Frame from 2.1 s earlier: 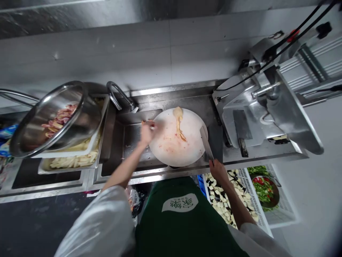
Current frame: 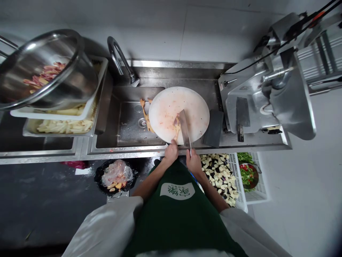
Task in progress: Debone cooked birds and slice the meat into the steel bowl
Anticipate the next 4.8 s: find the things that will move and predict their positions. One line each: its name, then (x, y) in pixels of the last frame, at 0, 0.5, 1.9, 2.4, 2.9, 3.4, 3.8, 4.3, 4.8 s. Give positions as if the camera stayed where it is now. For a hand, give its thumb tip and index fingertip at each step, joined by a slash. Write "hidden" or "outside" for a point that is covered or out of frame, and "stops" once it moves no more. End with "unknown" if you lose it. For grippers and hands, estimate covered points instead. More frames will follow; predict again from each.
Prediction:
steel cleaver: (185, 130) (180, 125) (177, 119) (176, 117) (194, 80) (181, 117) (193, 79) (187, 123) (186, 121)
long yellow-skinned poultry limb: (177, 130) (176, 130) (176, 132) (175, 135) (175, 134) (174, 136) (174, 134) (168, 135) (164, 127)
left hand: (175, 146)/(174, 144) (177, 145)/(175, 143) (177, 147)/(176, 147) (178, 150)/(178, 151) (178, 150)/(177, 152) (176, 149)/(177, 151) (176, 149)/(177, 150) (167, 146)/(170, 148) (154, 132)/(155, 136)
right hand: (188, 151)/(188, 153) (183, 144)/(184, 145) (180, 138)/(181, 139) (179, 136)/(181, 137) (187, 126)/(188, 124) (185, 132)/(184, 136) (187, 123)/(188, 124) (192, 137)/(191, 142) (191, 135)/(192, 138)

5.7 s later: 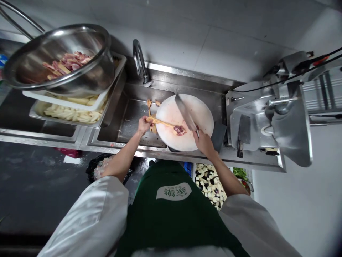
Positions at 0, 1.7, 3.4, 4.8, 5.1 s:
steel cleaver: (186, 115) (183, 124) (181, 120) (177, 107) (173, 124)
long yellow-skinned poultry limb: (167, 125) (166, 125) (168, 129) (168, 133) (166, 134)
left hand: (154, 120)/(149, 119) (157, 120)/(154, 121) (166, 131)/(165, 132) (165, 135)/(164, 137) (164, 137)/(163, 138)
right hand: (194, 132)/(196, 130) (190, 139)/(191, 142) (183, 132)/(183, 133) (178, 131)/(178, 132) (177, 140)/(178, 143)

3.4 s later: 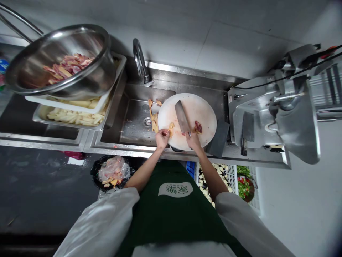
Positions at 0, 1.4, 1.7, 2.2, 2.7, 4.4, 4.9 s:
steel cleaver: (183, 119) (179, 106) (175, 124) (175, 112) (167, 115) (259, 188) (244, 185)
long yellow-skinned poultry limb: (170, 129) (170, 133) (169, 134) (171, 135) (169, 133) (193, 124) (129, 69)
left hand: (169, 131)/(168, 133) (167, 135)/(167, 137) (167, 137)/(166, 138) (154, 138)/(156, 139) (169, 136)/(171, 136) (192, 130)/(190, 127) (144, 69)/(141, 74)
right hand: (185, 132)/(186, 133) (181, 131)/(181, 132) (180, 140)/(181, 142) (177, 139)/(179, 139) (174, 130)/(175, 134) (243, 196)/(236, 202) (223, 193)/(221, 200)

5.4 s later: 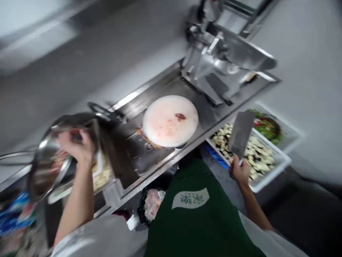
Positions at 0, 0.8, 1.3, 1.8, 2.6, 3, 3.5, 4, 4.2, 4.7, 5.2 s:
steel cleaver: (278, 159) outside (242, 131) (198, 122) (192, 115) (178, 118) (166, 96) (173, 124) (174, 121) (167, 123) (167, 115)
dark red poultry chunk: (181, 116) (181, 116) (181, 116) (185, 117) (172, 117) (170, 127) (168, 127) (168, 129) stops
small poultry piece: hidden hidden (183, 143) (72, 143) hidden hidden hidden hidden hidden hidden hidden
left hand: (88, 133)/(88, 134) (226, 141)/(226, 141) (186, 146)/(184, 146) (76, 148)/(71, 150) (171, 116)/(173, 116) (172, 129)/(171, 127) (154, 134)/(154, 134) (173, 131)/(173, 130) (166, 132)/(166, 131) (171, 131)/(172, 129) (160, 133)/(161, 132)

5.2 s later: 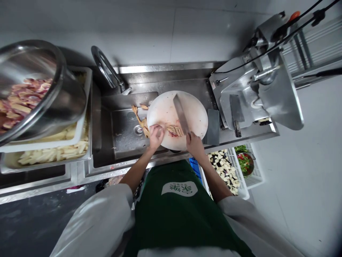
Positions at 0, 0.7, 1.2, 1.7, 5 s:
steel cleaver: (181, 116) (176, 135) (192, 91) (166, 112) (187, 127)
left hand: (162, 130)/(163, 128) (172, 132)/(173, 132) (151, 131)/(152, 130) (170, 134)/(171, 135) (144, 126)/(141, 122)
right hand: (188, 135)/(187, 137) (181, 147)/(180, 149) (180, 131)/(180, 129) (172, 128)/(171, 130) (184, 139)/(187, 146)

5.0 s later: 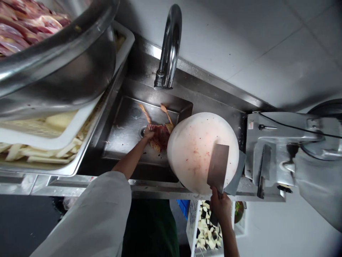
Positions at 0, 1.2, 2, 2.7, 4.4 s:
steel cleaver: (218, 168) (226, 177) (243, 185) (282, 168) (256, 158)
half duck carcass: (159, 135) outside (241, 176) (227, 183) (224, 173)
right hand: (212, 185)/(209, 193) (227, 199)/(221, 200) (243, 205)/(236, 204) (262, 207)/(247, 191) (243, 190)/(235, 178)

